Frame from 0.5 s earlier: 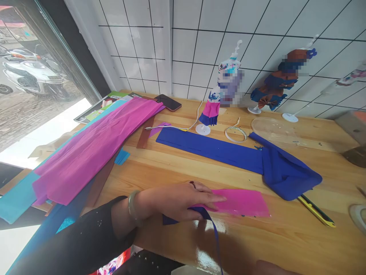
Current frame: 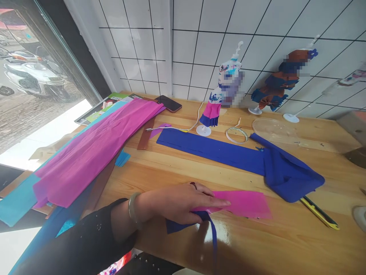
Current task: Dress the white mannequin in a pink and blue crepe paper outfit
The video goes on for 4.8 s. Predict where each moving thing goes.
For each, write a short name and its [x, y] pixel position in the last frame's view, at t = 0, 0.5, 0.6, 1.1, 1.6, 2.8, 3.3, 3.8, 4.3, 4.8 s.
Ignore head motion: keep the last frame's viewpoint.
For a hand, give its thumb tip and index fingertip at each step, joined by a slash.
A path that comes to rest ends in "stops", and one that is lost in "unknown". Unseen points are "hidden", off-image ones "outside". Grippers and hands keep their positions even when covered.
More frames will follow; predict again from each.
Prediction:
narrow blue crepe paper strip: [214, 235] [215, 242] [215, 239] [215, 235] [216, 237] [219, 245] [222, 250] [219, 238] [211, 232] [201, 239]
short pink crepe paper strip: [231, 202] [230, 203] [229, 201] [222, 199] [215, 201] [212, 203] [216, 205] [219, 207] [226, 207] [224, 207]
left hand: [205, 222]/[233, 205] [205, 223]/[229, 209] [205, 223]/[228, 211] [206, 227]/[228, 210] [190, 213]/[206, 188] [169, 238]/[177, 224] [167, 237]/[178, 225] [190, 224]/[200, 220] [201, 225]/[224, 213] [200, 224]/[221, 210]

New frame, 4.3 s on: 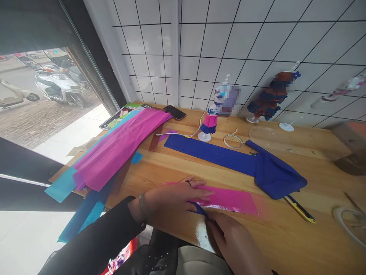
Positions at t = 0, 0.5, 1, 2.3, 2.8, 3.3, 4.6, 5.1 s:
narrow blue crepe paper strip: [206, 216] [197, 221] [202, 221] [205, 221] [202, 224] [213, 215] [215, 212] [216, 213]
left hand: [198, 211]/[216, 202] [197, 210]/[214, 200] [199, 210]/[216, 195] [196, 212]/[203, 207] [195, 211]/[206, 200] [194, 215]/[204, 199] [199, 211]/[210, 199] [199, 212]/[206, 200]
right hand: [212, 222]/[203, 221] [205, 225]/[198, 229] [209, 223]/[205, 229] [212, 224]/[212, 235] [208, 229]/[209, 237] [221, 213]/[219, 218] [221, 209]/[222, 220] [222, 209]/[224, 219]

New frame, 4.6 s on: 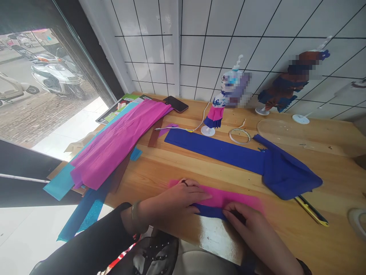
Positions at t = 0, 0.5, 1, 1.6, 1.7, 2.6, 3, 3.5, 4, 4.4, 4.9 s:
left hand: [201, 212]/[213, 199] [201, 212]/[208, 200] [201, 212]/[205, 201] [193, 215]/[199, 201] [190, 217]/[198, 205] [169, 190]/[167, 189] [179, 198]/[174, 199] [176, 197]/[171, 174] [171, 193]/[170, 176] stops

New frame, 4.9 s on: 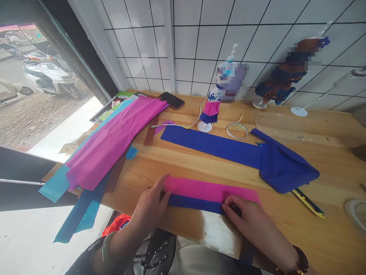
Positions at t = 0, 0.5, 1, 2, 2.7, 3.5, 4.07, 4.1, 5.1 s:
narrow blue crepe paper strip: [217, 208] [218, 208] [220, 209] [219, 207] [219, 208] [220, 207] [220, 207] [220, 207] [228, 210]
left hand: [169, 190]/[169, 175] [168, 190]/[169, 175] [169, 189]/[169, 176] [169, 190]/[169, 176] [163, 187]/[164, 173] [194, 216]/[195, 198] [202, 218]/[202, 199] [202, 219]/[203, 199] [227, 228]/[225, 203]

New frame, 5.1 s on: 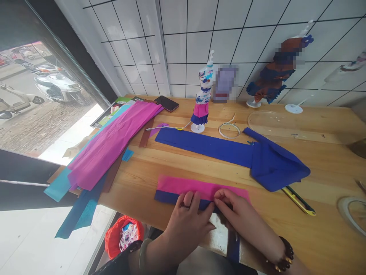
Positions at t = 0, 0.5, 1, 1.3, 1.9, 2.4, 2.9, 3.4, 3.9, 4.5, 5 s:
narrow blue crepe paper strip: [216, 209] [222, 211] [225, 211] [229, 214] [231, 212] [233, 220] [236, 213] [240, 212] [241, 211] [243, 212] [253, 213]
left hand: [216, 226]/[214, 202] [214, 226]/[213, 204] [214, 226]/[213, 203] [214, 224]/[214, 203] [214, 224]/[214, 201] [222, 210]/[222, 209] [223, 206]/[219, 207] [227, 207]/[221, 207] [225, 202]/[219, 205] [223, 204]/[220, 202] [239, 234]/[232, 210]
right hand: [214, 199]/[215, 205] [219, 196]/[216, 201] [235, 211]/[232, 208] [242, 220]/[238, 218] [245, 216]/[244, 223] [245, 227]/[244, 235] [249, 217]/[247, 222] [251, 211]/[248, 217] [253, 210]/[249, 216] [256, 210]/[256, 221] [274, 218]/[274, 208]

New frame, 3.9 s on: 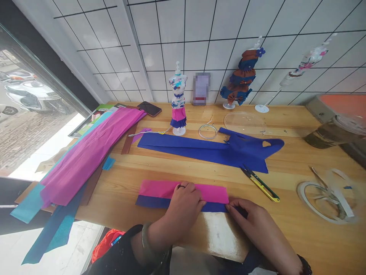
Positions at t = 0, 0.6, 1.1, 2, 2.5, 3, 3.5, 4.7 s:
narrow blue crepe paper strip: [218, 207] [221, 207] [228, 207] [232, 208] [227, 209] [222, 209] [219, 208] [223, 209]
left hand: [204, 200]/[200, 204] [203, 202]/[200, 201] [217, 229]/[210, 207] [209, 251]/[209, 214] [184, 241]/[183, 205] [166, 233]/[165, 197] [164, 232]/[163, 196] [160, 236]/[157, 201]
right hand: [228, 204]/[226, 211] [231, 205]/[232, 214] [245, 210]/[247, 200] [209, 234]/[208, 211] [202, 234]/[203, 210] [190, 230]/[189, 203] [187, 234]/[183, 211] [196, 235]/[196, 207]

